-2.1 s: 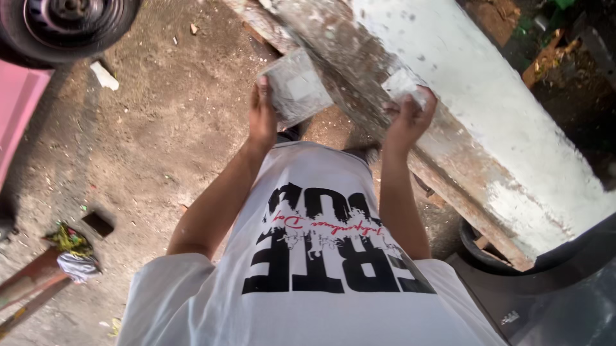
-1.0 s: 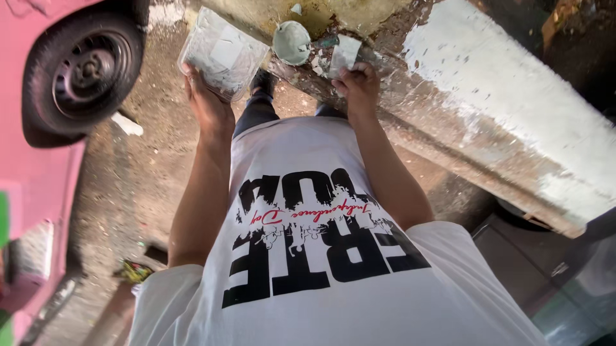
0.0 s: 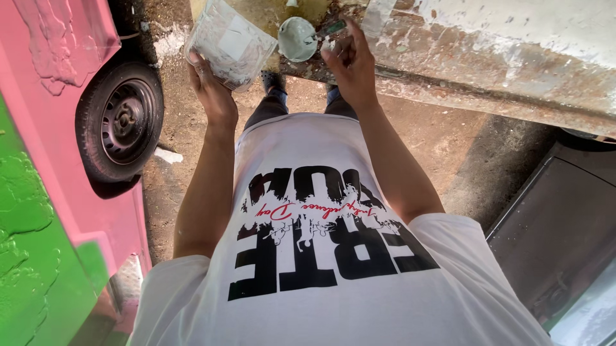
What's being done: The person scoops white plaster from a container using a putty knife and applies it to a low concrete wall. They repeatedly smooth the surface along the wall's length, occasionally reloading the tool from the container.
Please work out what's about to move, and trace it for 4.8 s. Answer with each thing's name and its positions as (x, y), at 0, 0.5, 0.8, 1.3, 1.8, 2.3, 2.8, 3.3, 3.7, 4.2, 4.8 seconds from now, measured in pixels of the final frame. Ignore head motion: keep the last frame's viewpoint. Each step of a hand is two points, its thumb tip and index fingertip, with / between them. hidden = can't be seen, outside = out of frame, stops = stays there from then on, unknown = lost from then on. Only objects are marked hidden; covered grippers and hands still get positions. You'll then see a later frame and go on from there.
square clear plastic mixing tray: (231, 44) (241, 56) (258, 61) (239, 52) (219, 43) (238, 52) (246, 51) (232, 46) (239, 44) (207, 24) (223, 30)
green-handled knife: (327, 31) (328, 44) (335, 44) (332, 53) (329, 56) (326, 55) (324, 56) (316, 54) (294, 46) (322, 57) (303, 30)
left hand: (191, 59)/(190, 56) (207, 54)/(221, 46) (227, 49)/(243, 42) (201, 42)/(213, 29) (176, 22)/(196, 15) (206, 35)/(220, 26) (212, 35)/(226, 28) (194, 30)/(209, 24) (197, 16)/(220, 9) (153, 4)/outside (184, 9)/(203, 6)
right hand: (326, 51)/(342, 22) (322, 38)/(323, 40) (339, 34)/(334, 44) (354, 53)/(344, 56) (351, 53)/(342, 54) (326, 49)/(325, 45) (335, 53)/(325, 52) (340, 56)/(327, 57) (311, 45)/(307, 42) (332, 49)/(330, 52) (309, 25)/(305, 26)

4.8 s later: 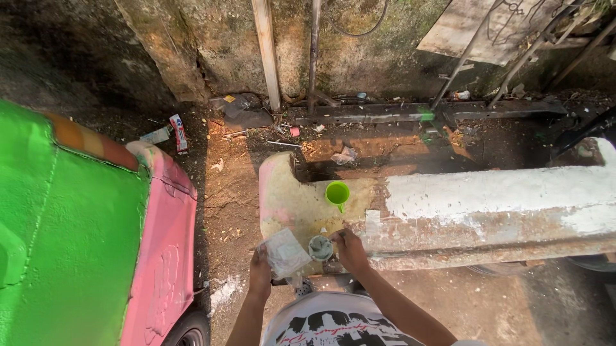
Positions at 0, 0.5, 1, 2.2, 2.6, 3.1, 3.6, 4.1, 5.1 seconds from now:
square clear plastic mixing tray: (284, 254) (294, 260) (297, 260) (289, 251) (286, 246) (284, 244) (293, 243) (280, 252) (293, 257)
green-handled knife: (333, 239) (332, 238) (346, 236) (343, 239) (334, 241) (338, 243) (330, 239) (340, 242) (344, 246)
left hand: (263, 247)/(271, 245) (274, 254)/(281, 251) (276, 254)/(281, 249) (266, 247)/(271, 243) (263, 244)/(270, 239) (262, 247)/(268, 241) (269, 240)/(277, 234) (260, 250)/(265, 245) (273, 255)/(278, 248)
right hand: (337, 234)/(334, 236) (336, 228)/(335, 233) (347, 229)/(341, 237) (359, 233)/(353, 234) (336, 239)/(335, 239) (354, 235)/(347, 240) (340, 239)/(340, 236) (337, 246)/(338, 241) (347, 243)/(341, 244)

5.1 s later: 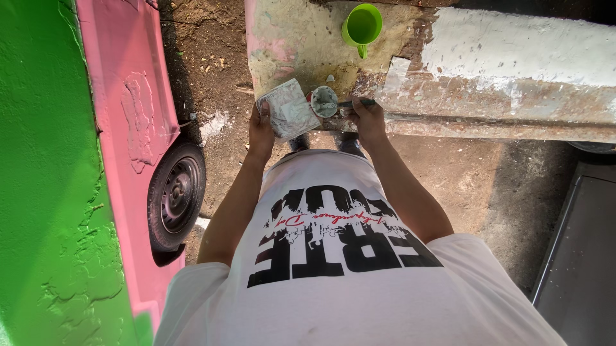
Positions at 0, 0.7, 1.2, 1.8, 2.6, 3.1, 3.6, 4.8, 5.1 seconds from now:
square clear plastic mixing tray: (289, 110) (274, 105) (275, 105) (263, 92) (269, 86) (274, 73) (274, 78) (292, 68) (287, 70)
small flat putty spreader: (397, 74) (397, 74) (397, 74) (397, 74) (397, 74) (397, 74) (397, 74) (390, 42) (377, 43)
green-handled knife: (351, 103) (345, 102) (325, 99) (339, 109) (347, 108) (358, 93) hidden hidden hidden
left hand: (265, 104)/(270, 95) (247, 104)/(252, 97) (245, 95)/(257, 87) (231, 93)/(239, 82) (247, 94)/(246, 81) (253, 80)/(249, 69) (252, 84)/(247, 73) (269, 69)/(266, 59) (266, 74)/(261, 64)
right hand: (356, 99)/(348, 100) (359, 98)/(352, 99) (339, 103)/(340, 100) (331, 110)/(332, 105) (348, 109)/(346, 95) (360, 74)/(366, 70) (354, 93)/(354, 90) (400, 54)/(405, 39) (388, 48)/(387, 33)

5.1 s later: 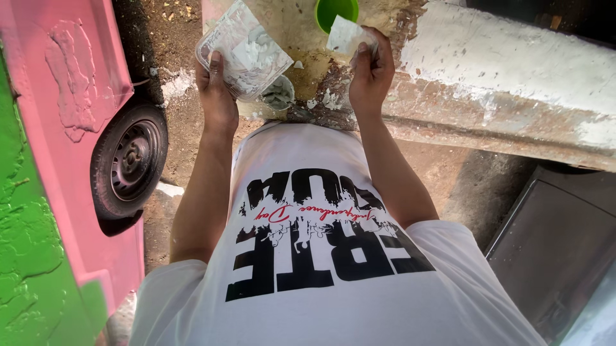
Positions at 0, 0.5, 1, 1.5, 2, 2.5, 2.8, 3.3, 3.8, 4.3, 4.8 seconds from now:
square clear plastic mixing tray: (244, 52) (255, 72) (292, 98) (395, 125) (463, 161) (472, 170) (475, 171) (499, 153) (524, 159) (541, 140) (549, 155)
small flat putty spreader: (350, 37) (322, 61) (320, 96) (414, 140) (486, 184) (504, 200) (501, 198) (501, 178) (540, 185) (548, 178) (572, 184)
left hand: (217, 56)/(215, 39) (229, 65)/(233, 50) (282, 68)/(293, 60) (398, 110)/(397, 98) (478, 143)/(476, 132) (491, 157)/(490, 150) (498, 158)/(498, 148) (518, 141)/(514, 130) (545, 141)/(540, 144) (561, 120)/(560, 121) (573, 137)/(569, 138)
right hand: (363, 44)/(363, 27) (333, 64)/(331, 55) (333, 108)/(325, 95) (425, 146)/(421, 138) (485, 203)/(480, 200) (514, 211)/(513, 209) (516, 203)/(514, 204) (509, 189)/(507, 183) (550, 204)/(553, 194) (549, 194)/(558, 188) (573, 202)/(583, 193)

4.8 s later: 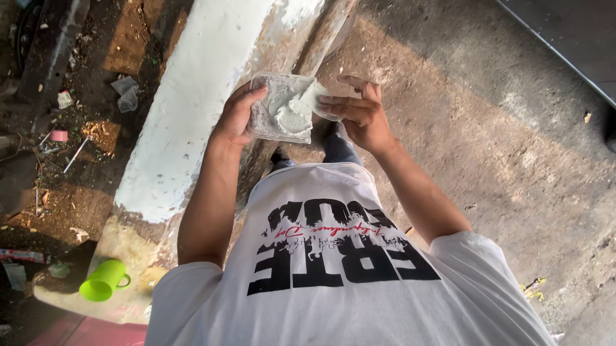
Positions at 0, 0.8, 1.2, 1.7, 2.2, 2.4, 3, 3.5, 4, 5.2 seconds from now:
square clear plastic mixing tray: (282, 108) (353, 47) (361, 40) (317, 47) (314, 45) (320, 47) (303, 24) (301, 13) (290, 29) outside
small flat putty spreader: (318, 99) (418, 19) (403, 12) (357, 43) (336, 47) (353, 20) (371, 11) (330, 13) (317, 3) outside
left hand: (262, 88)/(271, 79) (332, 31)/(331, 18) (345, 18)/(347, 8) (300, 30)/(303, 25) (302, 37)/(295, 30) (302, 28)/(302, 21) (279, 4)/outside (293, 9)/outside (262, 22)/(263, 11) outside
right hand: (336, 108)/(320, 105) (430, 14)/(425, 11) (422, 9)/(405, 10) (369, 49)/(357, 35) (346, 43)/(342, 39) (362, 22)/(359, 18) (386, 13)/(375, 9) (328, 14)/(325, 6) (338, 5)/(317, 3) outside

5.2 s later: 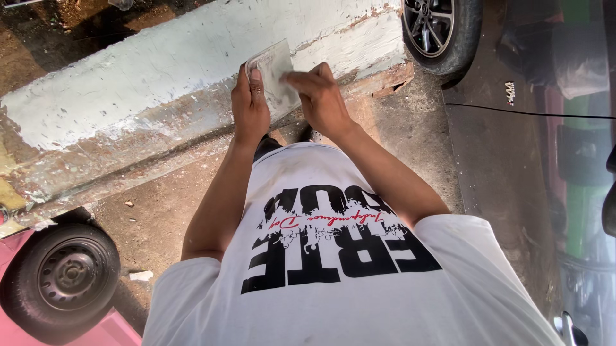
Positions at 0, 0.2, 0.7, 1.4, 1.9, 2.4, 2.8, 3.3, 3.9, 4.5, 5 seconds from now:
square clear plastic mixing tray: (273, 81) (280, 87) (264, 80) (257, 93) (254, 94) (254, 105) (254, 89) (266, 92) (207, 75) (194, 73) (192, 79)
small flat putty spreader: (285, 80) (288, 72) (276, 82) (272, 92) (256, 92) (237, 91) (267, 63) (293, 75) (317, 97) (249, 109) (273, 96)
left hand: (255, 69)/(263, 63) (255, 65)/(265, 64) (240, 53)/(253, 48) (237, 61)/(251, 66) (237, 63)/(237, 64) (242, 68)/(253, 69) (231, 59)/(244, 60) (244, 71)/(249, 75) (167, 60)/(180, 51) (152, 55)/(166, 43) (151, 60)/(164, 48)
right hand: (307, 85)/(287, 78) (310, 83)/(287, 77) (293, 83)/(273, 92) (283, 86)/(265, 96) (278, 89)/(259, 95) (259, 96)/(240, 101) (297, 63)/(271, 63) (301, 77)/(294, 70) (325, 106)/(323, 104) (247, 121)/(245, 106) (268, 112)/(262, 95)

